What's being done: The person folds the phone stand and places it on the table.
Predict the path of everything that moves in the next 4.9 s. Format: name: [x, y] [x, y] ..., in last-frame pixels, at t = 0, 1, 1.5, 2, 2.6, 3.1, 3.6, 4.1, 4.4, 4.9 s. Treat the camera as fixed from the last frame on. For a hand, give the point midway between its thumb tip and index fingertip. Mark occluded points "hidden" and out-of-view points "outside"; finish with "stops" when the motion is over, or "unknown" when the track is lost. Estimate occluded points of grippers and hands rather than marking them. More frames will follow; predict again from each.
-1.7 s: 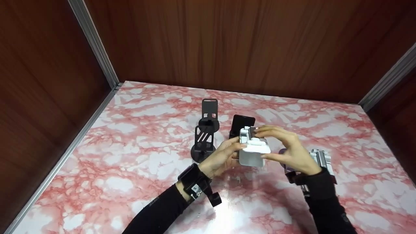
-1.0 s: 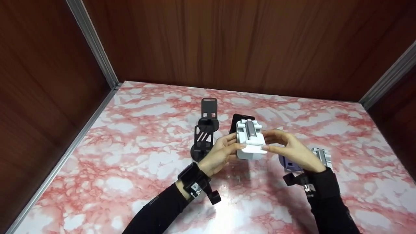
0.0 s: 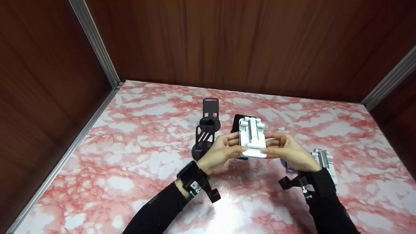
white folding phone stand: [252, 138] [255, 140] [261, 144] [273, 143] [269, 149] [266, 151] [266, 153] stops
left hand: [250, 138] [252, 143] [254, 143] [248, 138] [228, 134] [227, 134] unknown
right hand: [264, 142] [264, 138] [268, 141] [280, 142] [279, 145] [274, 148] [276, 153] [278, 149] [278, 138] [273, 128]

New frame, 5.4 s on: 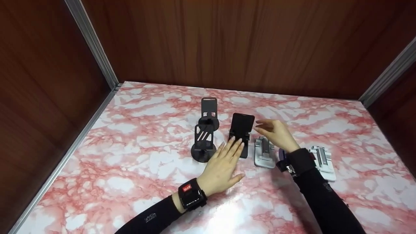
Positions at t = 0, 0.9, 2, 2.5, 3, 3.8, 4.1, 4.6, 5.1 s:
black rectangular folding phone stand: [240, 135] [241, 133] [255, 129] [253, 130] [252, 129] [254, 131] [253, 131] [252, 131] [249, 133]
right hand: [258, 123] [254, 122] [269, 116] [266, 117] [263, 113] [260, 117] [260, 117] [262, 115] [259, 118]

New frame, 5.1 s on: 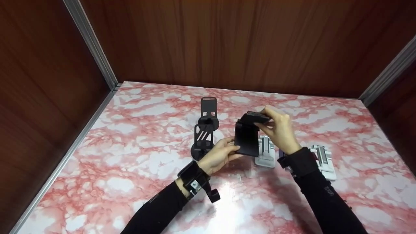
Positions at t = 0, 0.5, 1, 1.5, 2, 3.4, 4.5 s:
left hand: [244, 140] [241, 132] [246, 134] [245, 132] [244, 134] [245, 137] [245, 138]
right hand: [259, 118] [255, 127] [255, 132] [260, 126] [262, 129] [262, 135] [261, 136]

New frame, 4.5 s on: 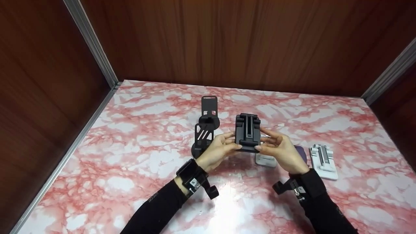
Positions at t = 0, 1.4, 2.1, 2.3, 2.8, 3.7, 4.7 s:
black rectangular folding phone stand: [248, 133] [241, 143] [239, 146] [238, 145] [236, 146] [237, 154] [237, 154]
left hand: [246, 138] [205, 121] [203, 120] [203, 121] [202, 120] [203, 129] [209, 130]
right hand: [262, 136] [255, 141] [253, 144] [252, 144] [250, 151] [245, 139] [250, 136]

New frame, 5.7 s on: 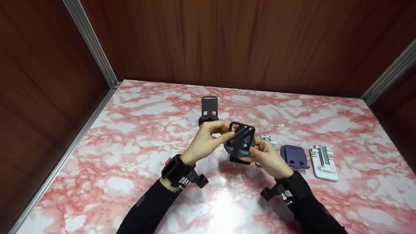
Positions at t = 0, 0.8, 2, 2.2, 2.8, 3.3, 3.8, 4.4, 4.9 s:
round-base stand with diagonal slots: [240, 140] [244, 141] [243, 138] [241, 139] [242, 140] [242, 142] [241, 143] [238, 142] [222, 138]
left hand: [238, 131] [239, 135] [239, 129] [239, 130] [240, 131] [239, 133] [240, 137] [237, 135] [222, 130]
right hand: [244, 141] [252, 137] [251, 137] [251, 136] [250, 137] [249, 138] [249, 139] [256, 135] [267, 136]

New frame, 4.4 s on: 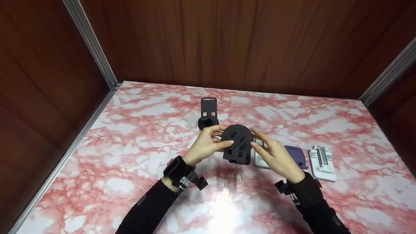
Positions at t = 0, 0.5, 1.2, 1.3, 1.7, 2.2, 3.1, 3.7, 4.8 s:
round-base stand with diagonal slots: [237, 142] [221, 138] [214, 142] [214, 143] [213, 145] stops
left hand: [236, 135] [221, 131] [214, 136] [214, 136] [213, 138] [211, 140] [206, 127] [207, 106] [207, 104]
right hand: [255, 135] [265, 137] [272, 135] unknown

